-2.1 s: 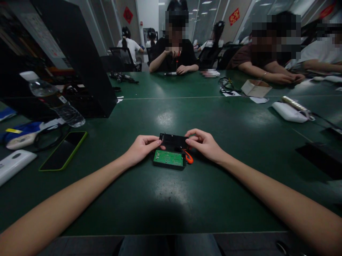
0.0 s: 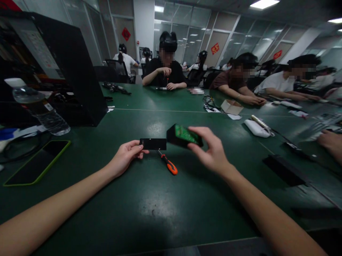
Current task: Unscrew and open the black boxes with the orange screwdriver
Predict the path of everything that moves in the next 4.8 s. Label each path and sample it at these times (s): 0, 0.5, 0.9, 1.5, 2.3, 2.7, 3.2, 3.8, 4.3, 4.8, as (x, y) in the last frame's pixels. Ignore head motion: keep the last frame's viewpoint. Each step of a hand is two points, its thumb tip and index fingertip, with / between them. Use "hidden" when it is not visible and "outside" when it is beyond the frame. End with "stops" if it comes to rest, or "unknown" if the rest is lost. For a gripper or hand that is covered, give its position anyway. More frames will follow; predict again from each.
black box base with green circuit board: (184, 137) (249, 143) (248, 146) stops
flat black box lid: (153, 144) (155, 148) (162, 159) (240, 119) (249, 136) (248, 136) (246, 137) (244, 136) (253, 142) (253, 142)
black box base with green circuit board: (283, 172) (283, 172) (283, 172) (283, 172) (283, 172) (283, 172) (283, 172) (283, 172) (283, 172) (232, 189)
flat black box lid: (286, 167) (286, 167) (286, 167) (286, 167) (286, 167) (286, 167) (286, 167) (286, 167) (286, 167) (242, 174)
left hand: (146, 147)/(146, 146) (147, 148)/(149, 149) (149, 159)/(153, 158) (150, 160)/(156, 159) (148, 163)/(156, 167) (149, 164)/(156, 169) (149, 165)/(156, 170) (149, 166)/(156, 171) (149, 166)/(156, 171) (151, 166)/(158, 166)
right hand: (190, 145)/(186, 128) (243, 136)/(256, 140) (178, 149)/(170, 143) (239, 123)/(239, 117) (249, 135)/(253, 134) (249, 137)/(251, 135) (250, 126)/(249, 129) (249, 129)/(248, 133) (257, 146)/(288, 149) (240, 182)/(242, 161)

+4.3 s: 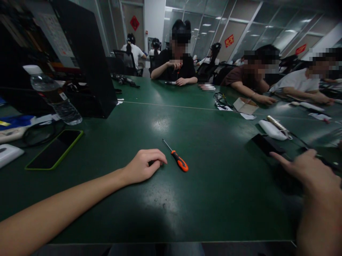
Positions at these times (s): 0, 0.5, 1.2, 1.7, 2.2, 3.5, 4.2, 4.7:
black box base with green circuit board: (291, 182) (259, 189) (169, 172) (172, 171) (177, 167) (178, 165) stops
flat black box lid: (293, 176) (258, 182) (168, 166) (171, 165) (177, 160) (178, 158) stops
orange and black screwdriver: (176, 156) (176, 156) (176, 156) (179, 157) (184, 140) (201, 142) (198, 137) (200, 136)
left hand: (161, 160)/(167, 166) (162, 161)/(169, 161) (168, 167)/(172, 157) (170, 170)/(172, 158) (173, 163)/(172, 154) (175, 163)/(175, 152) stops
right hand: (273, 148)/(308, 154) (253, 183)/(256, 162) (173, 153)/(171, 147) (179, 157)/(174, 154) (182, 140)/(180, 135) (202, 141)/(212, 124) (191, 143)/(206, 118) (190, 143)/(210, 115)

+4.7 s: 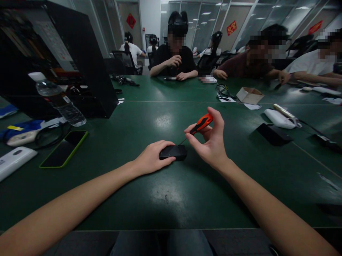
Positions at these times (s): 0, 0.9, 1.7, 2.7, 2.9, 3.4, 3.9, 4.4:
orange and black screwdriver: (196, 129) (200, 128) (193, 136) (179, 171) (175, 180) (189, 139) (187, 138) (184, 146)
left hand: (175, 159)/(176, 147) (175, 160)/(176, 147) (175, 161)/(177, 147) (174, 160)/(177, 148) (174, 158)/(178, 149) (176, 161)/(177, 149) (173, 158)/(178, 155) (171, 157)/(174, 159)
right hand: (187, 136)/(205, 107) (192, 134)/(212, 106) (186, 141)/(203, 115) (173, 181)/(164, 171) (170, 186)/(160, 179) (181, 147)/(188, 123) (180, 148)/(195, 119) (177, 157)/(193, 130)

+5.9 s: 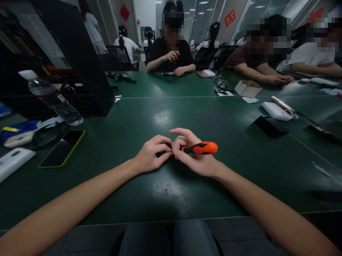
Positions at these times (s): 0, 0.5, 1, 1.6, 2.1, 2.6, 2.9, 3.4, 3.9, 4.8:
black box base with green circuit board: (174, 154) (175, 153) (175, 153) (175, 154) (174, 154) (174, 155) (175, 157) (174, 157) (172, 155) (168, 150)
flat black box lid: (173, 148) (174, 148) (174, 148) (174, 148) (173, 148) (173, 149) (174, 151) (173, 150) (172, 149) (167, 145)
orange and black screwdriver: (191, 149) (210, 134) (216, 130) (209, 130) (198, 133) (193, 135) (192, 136) (189, 135) (184, 136) (180, 136)
left hand: (172, 153)/(173, 156) (171, 152)/(172, 154) (175, 156)/(175, 143) (175, 156)/(176, 143) (175, 155)/(175, 145) (175, 156)/(175, 146) (175, 157)/(176, 146) (174, 156)/(174, 145) (173, 156)/(174, 145) (170, 152)/(170, 141)
right hand: (177, 153)/(171, 134) (211, 115)/(215, 122) (218, 112)/(221, 121) (209, 113)/(211, 122) (200, 118)/(202, 120) (192, 120)/(193, 124) (190, 120)/(191, 124) (189, 122)/(192, 123) (187, 125)/(193, 126) (181, 129)/(186, 132)

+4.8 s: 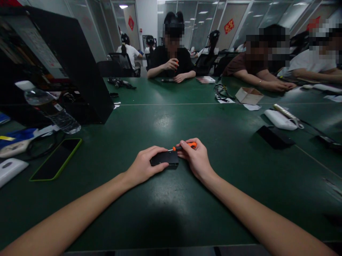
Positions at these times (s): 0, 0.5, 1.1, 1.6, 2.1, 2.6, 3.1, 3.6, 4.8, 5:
black box base with green circuit board: (166, 163) (167, 166) (167, 167) (168, 169) (169, 170) (169, 172) (164, 169) (164, 169) (178, 191) (219, 172)
flat black box lid: (165, 157) (166, 160) (166, 161) (167, 164) (168, 164) (167, 165) (154, 143) (159, 145) stops
orange and black screwdriver: (178, 148) (178, 151) (182, 149) (182, 153) (180, 154) (178, 154) (179, 141) (176, 148) (169, 148) (169, 148)
left hand: (168, 165)/(169, 153) (169, 167)/(171, 155) (169, 168)/(171, 155) (170, 171)/(172, 157) (169, 172)/(173, 157) (168, 171)/(174, 160) (149, 136)/(158, 147) (160, 147)/(159, 148) (160, 148)/(164, 145) (160, 148)/(163, 146)
right hand: (180, 141)/(185, 143) (179, 141)/(185, 154) (183, 137)/(185, 147) (182, 140)/(189, 150) (181, 139)/(183, 150) (178, 141)/(179, 152) (182, 140)/(180, 143) (177, 149)/(175, 148) (189, 200)/(171, 186) (229, 182)/(217, 165)

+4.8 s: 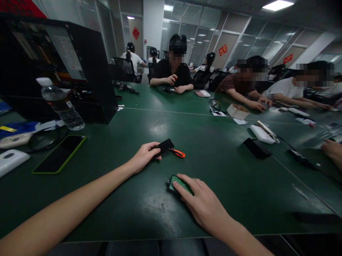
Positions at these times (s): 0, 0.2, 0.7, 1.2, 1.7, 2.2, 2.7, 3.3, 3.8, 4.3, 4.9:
black box base with green circuit board: (256, 150) (256, 150) (256, 150) (256, 150) (256, 150) (256, 150) (256, 150) (256, 150) (256, 150) (224, 141) (194, 132)
flat black box lid: (258, 146) (258, 146) (258, 146) (258, 146) (258, 146) (258, 146) (258, 146) (258, 146) (258, 146) (225, 137) (194, 129)
black box base with green circuit board: (179, 186) (213, 173) (274, 168) (277, 174) stops
flat black box lid: (163, 147) (164, 147) (172, 157) (179, 167) (250, 156) (278, 165) (279, 166) (275, 168) stops
left hand: (162, 149)/(165, 147) (162, 149)/(165, 148) (170, 156)/(165, 159) (171, 164)/(174, 165) (170, 160)/(174, 162) (171, 162)/(173, 165) (171, 163)/(173, 167) (171, 165)/(173, 168) (171, 165)/(173, 169) (171, 166)/(174, 169) (168, 159)/(172, 160)
right hand: (187, 196)/(172, 183) (221, 183)/(211, 167) (274, 167)/(276, 158) (185, 165)/(181, 165) (248, 164)/(245, 154) (275, 165)/(275, 159) (281, 166)/(283, 163) (293, 149)/(292, 154) (274, 154)/(275, 159) unknown

